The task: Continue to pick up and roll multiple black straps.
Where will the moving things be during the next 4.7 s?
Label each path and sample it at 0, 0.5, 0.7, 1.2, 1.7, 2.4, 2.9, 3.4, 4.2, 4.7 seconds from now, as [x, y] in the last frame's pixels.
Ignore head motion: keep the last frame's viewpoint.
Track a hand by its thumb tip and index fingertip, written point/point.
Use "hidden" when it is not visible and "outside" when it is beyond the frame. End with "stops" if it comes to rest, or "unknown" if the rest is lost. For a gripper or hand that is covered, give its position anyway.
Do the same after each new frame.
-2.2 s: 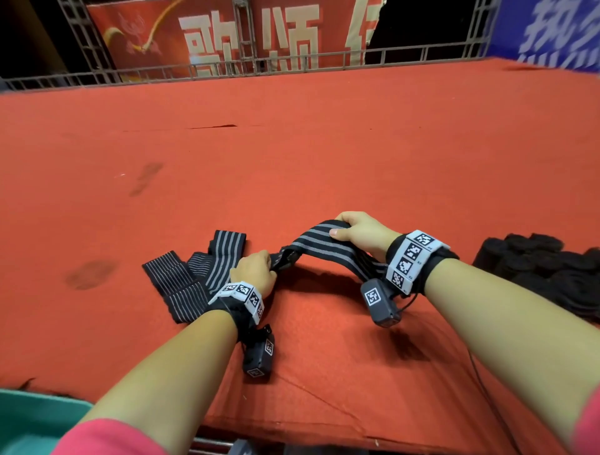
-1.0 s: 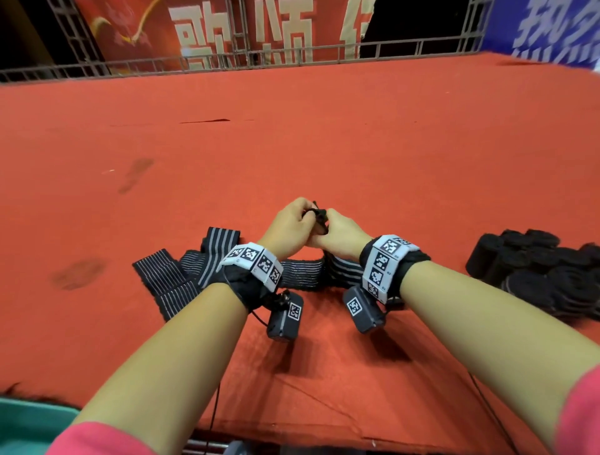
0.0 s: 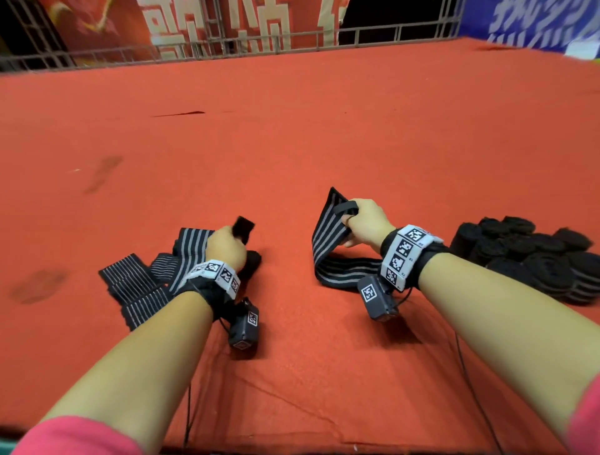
black strap with wide gray stripes: [326, 253] [324, 257] [332, 261] [357, 228] [352, 279] [329, 348] [311, 398] [322, 394] [390, 383] [373, 384]
left hand: [235, 238]/[234, 238] [315, 223]/[313, 193] [326, 218]/[331, 190] [330, 167]/[316, 175] [235, 111]/[228, 122] [212, 281]/[216, 270] [200, 338]/[206, 339] [270, 350]/[279, 338] [329, 361]/[325, 333] [329, 360]/[325, 331]
right hand: [349, 218]/[336, 216] [323, 201]/[316, 217] [325, 208]/[321, 224] [346, 256]/[342, 242] [380, 309]/[367, 290] [437, 295]/[437, 290] [409, 378]/[414, 362] [381, 350]/[391, 331] [502, 318]/[494, 321] [497, 360]/[494, 349]

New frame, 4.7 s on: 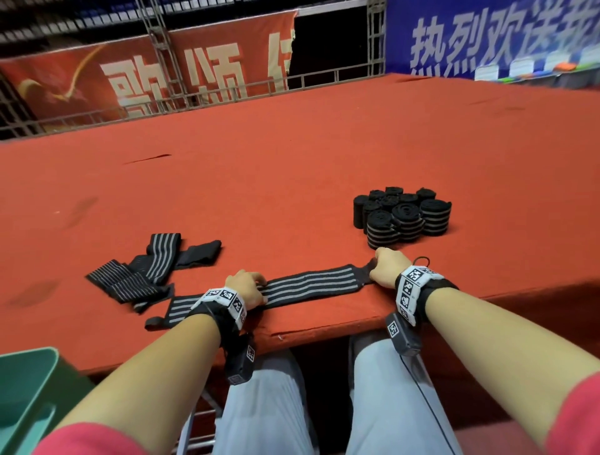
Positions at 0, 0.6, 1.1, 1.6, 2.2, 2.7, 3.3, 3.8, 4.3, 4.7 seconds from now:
black strap with wide gray stripes: [286, 290] [282, 291] [215, 290] stops
black strap with wide gray stripes: [162, 257] [162, 257] [162, 257] [162, 257] [166, 255] [172, 253] [188, 251] [201, 249] [212, 242] [226, 227]
left hand: [267, 297]/[265, 281] [263, 292]/[261, 279] [199, 274]/[203, 263] [157, 278]/[161, 274] [149, 281]/[144, 280] [131, 276]/[129, 269] [137, 283]/[141, 275] [154, 284]/[160, 285] [152, 289]/[161, 286] [167, 279]/[166, 271]
right hand: [375, 271]/[376, 267] [338, 250]/[336, 238] [255, 243]/[255, 235] [192, 255]/[188, 251] [163, 278]/[154, 279] [172, 264]/[165, 262] [200, 251]/[192, 250] [212, 236]/[203, 234] [226, 223]/[214, 221] [239, 206]/[228, 204]

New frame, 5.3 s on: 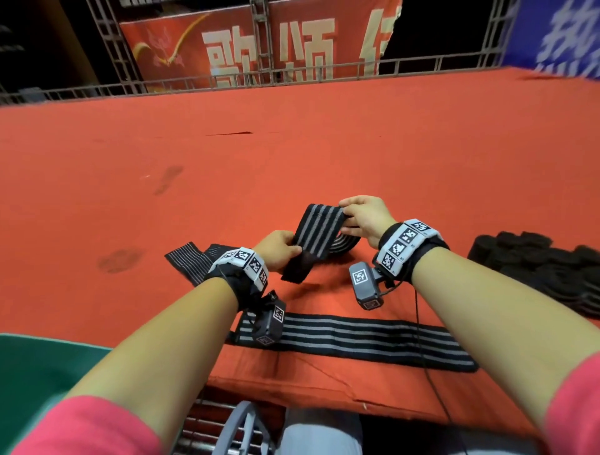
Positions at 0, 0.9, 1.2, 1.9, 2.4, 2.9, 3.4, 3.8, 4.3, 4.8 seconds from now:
black strap with wide gray stripes: [319, 233] [403, 275] [392, 279] [384, 233] [388, 228] [413, 208] [394, 212] [365, 247] [356, 305] [351, 328]
left hand: [296, 249]/[302, 249] [406, 252]/[401, 263] [397, 262]/[419, 262] [333, 251]/[341, 252] [350, 263]/[337, 233] [360, 253]/[355, 246] [308, 228]/[304, 228] [273, 254]/[262, 256] [250, 297]/[252, 292] [240, 308]/[247, 302]
right hand: [347, 212]/[339, 206] [398, 302]/[395, 259] [411, 262]/[414, 261] [431, 195]/[429, 195] [439, 182]/[437, 182] [491, 157]/[497, 151] [515, 180]/[517, 180] [496, 220]/[498, 226] [467, 283]/[474, 285] [476, 340]/[465, 321]

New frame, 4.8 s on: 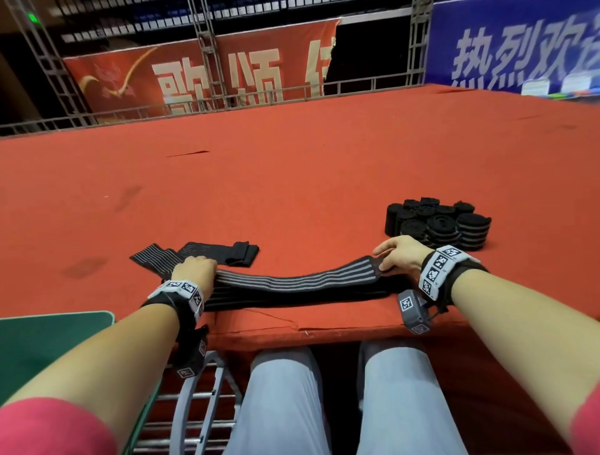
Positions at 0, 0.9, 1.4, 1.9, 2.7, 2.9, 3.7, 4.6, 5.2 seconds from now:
black strap with wide gray stripes: [295, 282] [311, 286] [315, 285] [316, 286] [322, 286] [322, 285] [316, 285] [293, 261] [276, 267]
left hand: [201, 279]/[207, 275] [236, 312]/[242, 291] [240, 310]/[248, 289] [245, 310]/[253, 287] [283, 310]/[288, 291] [291, 307]/[289, 292] [278, 301]/[271, 280] [266, 272]/[259, 264] [238, 294]/[235, 289]
right hand: [385, 272]/[375, 259] [398, 272]/[389, 267] [403, 271]/[389, 273] [400, 273]/[387, 274] [362, 302]/[360, 287] [363, 302]/[361, 287] [364, 293]/[361, 273] [339, 228]/[332, 231] [317, 243]/[314, 237]

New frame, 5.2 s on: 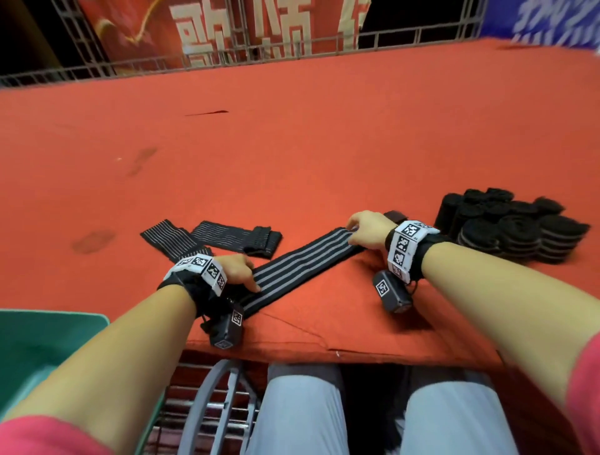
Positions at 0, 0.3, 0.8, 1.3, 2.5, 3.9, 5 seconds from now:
black strap with wide gray stripes: [302, 263] [312, 266] [327, 269] [343, 294] [360, 301] stops
left hand: [257, 292]/[253, 285] [272, 298]/[262, 288] [289, 308]/[286, 304] [338, 363]/[343, 334] [343, 345]/[334, 327] [347, 355]/[351, 355] [351, 356]/[355, 352]
right hand: [353, 238]/[349, 228] [347, 270]/[346, 263] [306, 314]/[310, 292] [359, 324]/[356, 304] [387, 377]/[384, 370] [376, 385]/[373, 367] [382, 364]/[380, 353]

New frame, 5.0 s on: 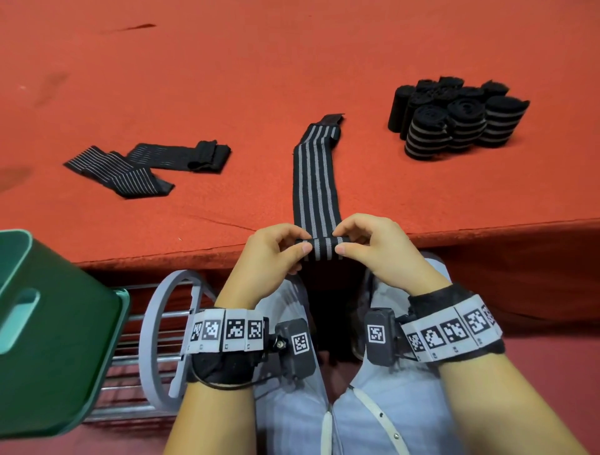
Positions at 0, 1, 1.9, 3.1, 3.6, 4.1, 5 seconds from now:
black strap with wide gray stripes: [316, 190] [319, 186] [320, 182] [319, 178] [319, 177] [319, 176] [324, 181]
left hand: [307, 244]/[311, 240] [325, 247]/[323, 232] [313, 228]/[321, 226] [314, 231]/[318, 215] [316, 225]/[317, 205] [314, 227]/[317, 208] [323, 231]/[322, 208]
right hand: [337, 248]/[334, 238] [334, 255]/[329, 231] [334, 231]/[335, 229] [334, 213]/[337, 210] [334, 232]/[329, 204] [333, 230]/[331, 207] [339, 211]/[338, 214]

